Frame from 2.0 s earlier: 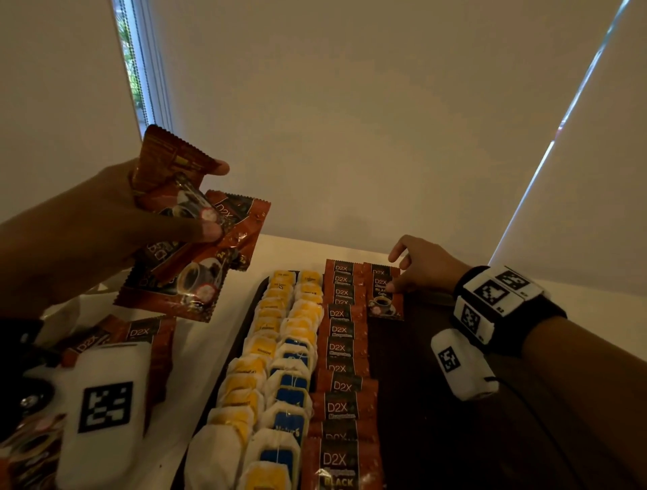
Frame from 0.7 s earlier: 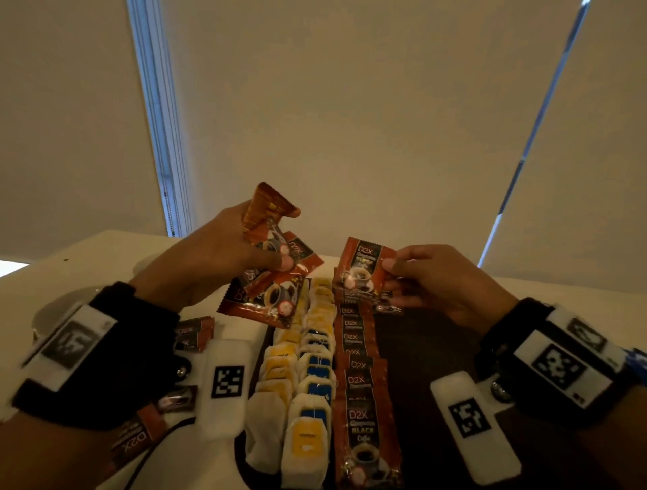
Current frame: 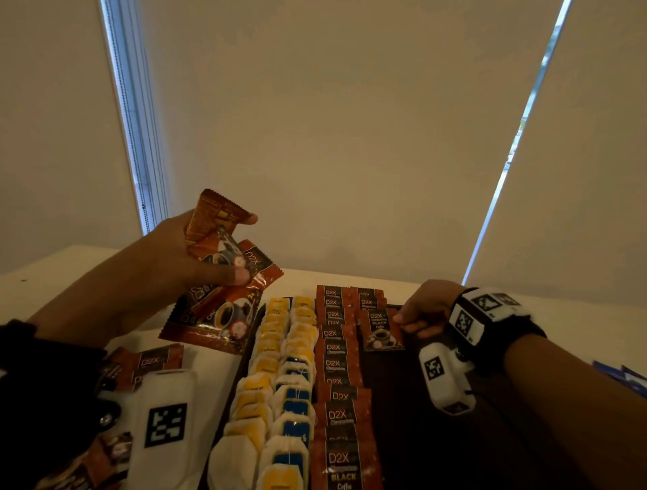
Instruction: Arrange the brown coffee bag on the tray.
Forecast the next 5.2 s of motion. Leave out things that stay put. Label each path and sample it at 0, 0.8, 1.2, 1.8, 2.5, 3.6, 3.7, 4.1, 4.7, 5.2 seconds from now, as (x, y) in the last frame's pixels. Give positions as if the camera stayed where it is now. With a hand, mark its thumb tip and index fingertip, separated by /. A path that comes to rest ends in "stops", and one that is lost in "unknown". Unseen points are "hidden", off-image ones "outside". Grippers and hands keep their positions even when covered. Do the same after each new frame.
brown coffee sachet: (381, 329) (366, 325) (366, 325) (366, 325) (366, 325) hidden hidden hidden hidden hidden
brown coffee sachet: (258, 265) (276, 273) (307, 272) (389, 330) (376, 333) (374, 347) (374, 347) (374, 347) hidden hidden
brown coffee sachet: (212, 321) (235, 327) (246, 348) (221, 327) (218, 325) (295, 301) (299, 306) (314, 308) (394, 343) (383, 347)
brown coffee sachet: hidden hidden hidden hidden hidden (235, 283) (243, 293) (257, 300) (285, 248) (292, 246)
brown coffee sachet: (215, 219) (237, 226) (259, 249) (227, 222) (224, 224) (238, 220) (250, 228) (268, 237) (278, 188) (272, 190)
left hand: (257, 293)/(263, 219) (270, 284)/(276, 227) (282, 315)/(295, 264) (259, 298)/(277, 224) (260, 295)/(272, 228) (274, 276)/(278, 223) (281, 284)/(288, 232) (297, 292)/(306, 241) (309, 247)/(322, 189) (324, 255)/(321, 188)
right hand: (401, 325)/(401, 324) (319, 272)/(318, 286) (324, 284)/(323, 285) (409, 320)/(409, 307) (390, 321)/(393, 316) (316, 300)/(310, 290) (322, 306)/(318, 297) (335, 308)/(332, 308) (418, 346)/(422, 347) (403, 348)/(409, 348)

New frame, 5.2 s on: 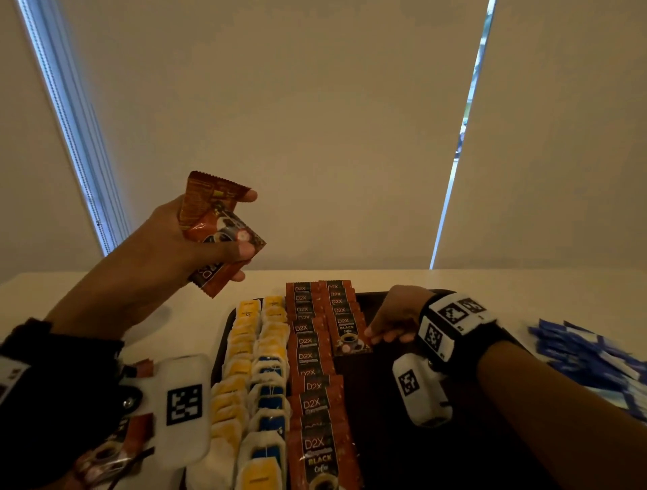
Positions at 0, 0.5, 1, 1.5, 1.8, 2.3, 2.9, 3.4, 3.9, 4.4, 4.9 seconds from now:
brown coffee sachet: (224, 253) (242, 269) (256, 304) (280, 298) (329, 302) (352, 344) (346, 345) stops
brown coffee sachet: (210, 199) (242, 221) (269, 257) (260, 239) (245, 213) (229, 202) (241, 211) (274, 250) (310, 251) (304, 280) (351, 297)
left hand: (264, 257)/(265, 191) (279, 265)/(276, 223) (294, 315)/(300, 270) (282, 284)/(289, 238) (274, 235)/(273, 222) (233, 206)/(256, 219) (246, 217)/(265, 228) (282, 252)/(282, 255) (314, 270)/(299, 240) (307, 266)/(308, 241) (305, 242)/(303, 232)
right hand: (369, 333)/(375, 333) (279, 262)/(279, 289) (279, 289)/(280, 285) (300, 283)/(298, 279) (349, 296)/(351, 294) (368, 342)/(373, 340) (363, 341)/(372, 340) (297, 223)/(291, 259) (313, 267)/(305, 269) (308, 303)/(312, 295) (368, 308)/(372, 306)

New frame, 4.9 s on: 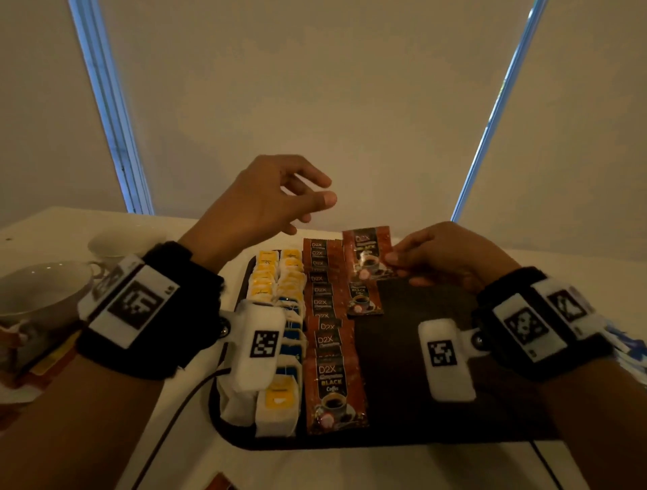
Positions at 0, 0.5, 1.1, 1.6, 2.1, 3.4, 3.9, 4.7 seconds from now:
brown coffee sachet: (368, 254) (366, 304) stops
bunch of brown coffee sachets: hidden hidden hidden hidden (144, 319) hidden hidden (335, 213)
left hand: (338, 189)/(335, 181) (329, 188)/(322, 172) (327, 200)/(320, 187) unknown
right hand: (386, 262)/(389, 260) (388, 308)/(386, 303) (380, 280)/(387, 274) unknown

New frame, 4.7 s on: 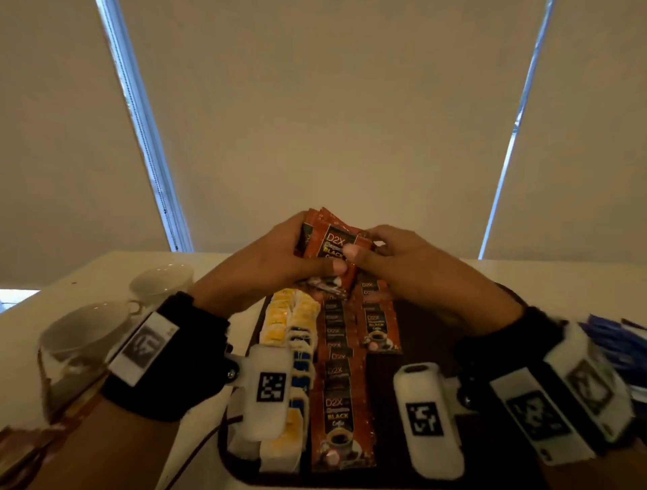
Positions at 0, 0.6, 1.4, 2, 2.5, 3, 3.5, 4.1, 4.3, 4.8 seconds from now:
bunch of brown coffee sachets: (330, 245) (319, 233) (317, 238) (304, 243) (304, 240) (305, 245) (310, 252) (304, 261) (310, 258) (324, 264)
brown coffee sachet: hidden (324, 249) (327, 266) (333, 269) (390, 355) (379, 351) (376, 343) (376, 348) (376, 348) hidden
brown coffee sachet: hidden hidden hidden hidden hidden hidden hidden (331, 284) (342, 282) (396, 359)
left hand: (347, 265)/(342, 233) (336, 251)/(341, 253) (328, 241)/(338, 239) (317, 248)/(327, 233) (303, 233)/(307, 218) (307, 239)/(310, 225) (314, 247)/(316, 230) (329, 262)/(334, 249) (326, 256)/(336, 252) (328, 261)/(339, 249)
right hand: (339, 246)/(342, 246) (342, 247)/(329, 248) (344, 265)/(353, 265) (363, 258)/(360, 253) (412, 336)/(410, 321) (400, 336)/(402, 325) (391, 320)/(394, 313) (345, 256)/(349, 259) (362, 260)/(362, 264) (420, 346)/(420, 343)

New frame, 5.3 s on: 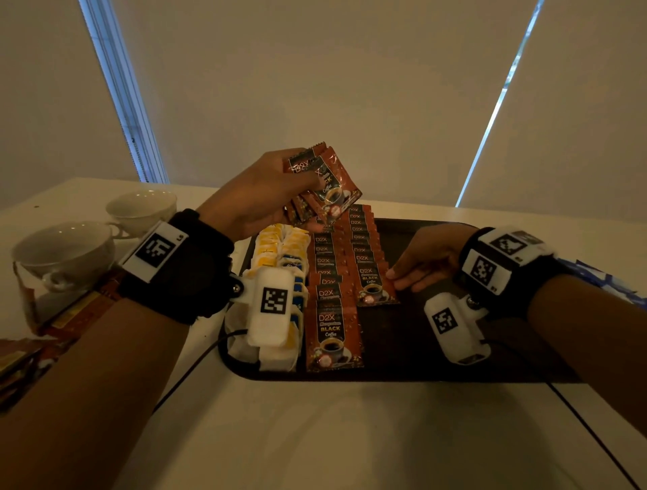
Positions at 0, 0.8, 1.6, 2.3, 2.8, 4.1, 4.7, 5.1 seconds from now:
bunch of brown coffee sachets: (322, 185) (318, 192) (322, 200) (325, 203) (316, 201) (316, 201) (319, 206) (339, 216)
brown coffee sachet: hidden (345, 217) (379, 297) (376, 294) (376, 294) hidden hidden hidden
brown coffee sachet: hidden hidden hidden hidden (354, 208) (376, 304) (379, 297) (379, 297)
left hand: (326, 183)/(335, 169) (343, 209)/(347, 193) (331, 205)/(342, 193) (338, 205)/(344, 194) (344, 190)/(353, 190) (330, 187)/(346, 186) (329, 200)/(339, 187) (350, 211)/(348, 204)
right hand: (392, 278)/(393, 274) (361, 210)/(362, 204) (401, 287)/(394, 273) (370, 212)/(372, 210) (376, 219)/(375, 219) (374, 318)/(366, 287) (350, 262)/(359, 248) (358, 218)/(361, 220)

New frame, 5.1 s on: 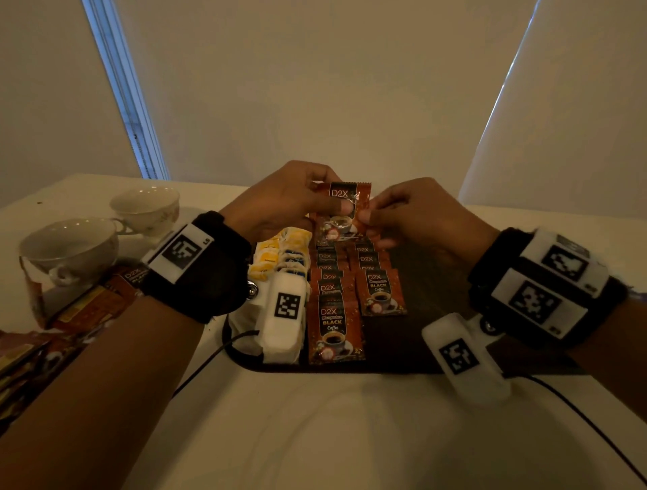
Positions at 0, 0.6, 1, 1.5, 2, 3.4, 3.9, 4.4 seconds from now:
bunch of brown coffee sachets: (341, 211) (384, 307) (383, 308) (379, 302) (376, 294) hidden (380, 298) (374, 292)
left hand: (352, 206)/(350, 200) (345, 186)/(348, 185) (341, 184)/(345, 183) (332, 168)/(346, 182) (329, 169)/(342, 182) (323, 160)/(339, 175) stops
right hand: (359, 214)/(362, 215) (405, 300)/(404, 285) (374, 324)/(364, 239) (359, 326)/(366, 255) (354, 310)/(366, 245) (320, 322)/(325, 254) (384, 325)/(385, 254) (381, 308)/(370, 258)

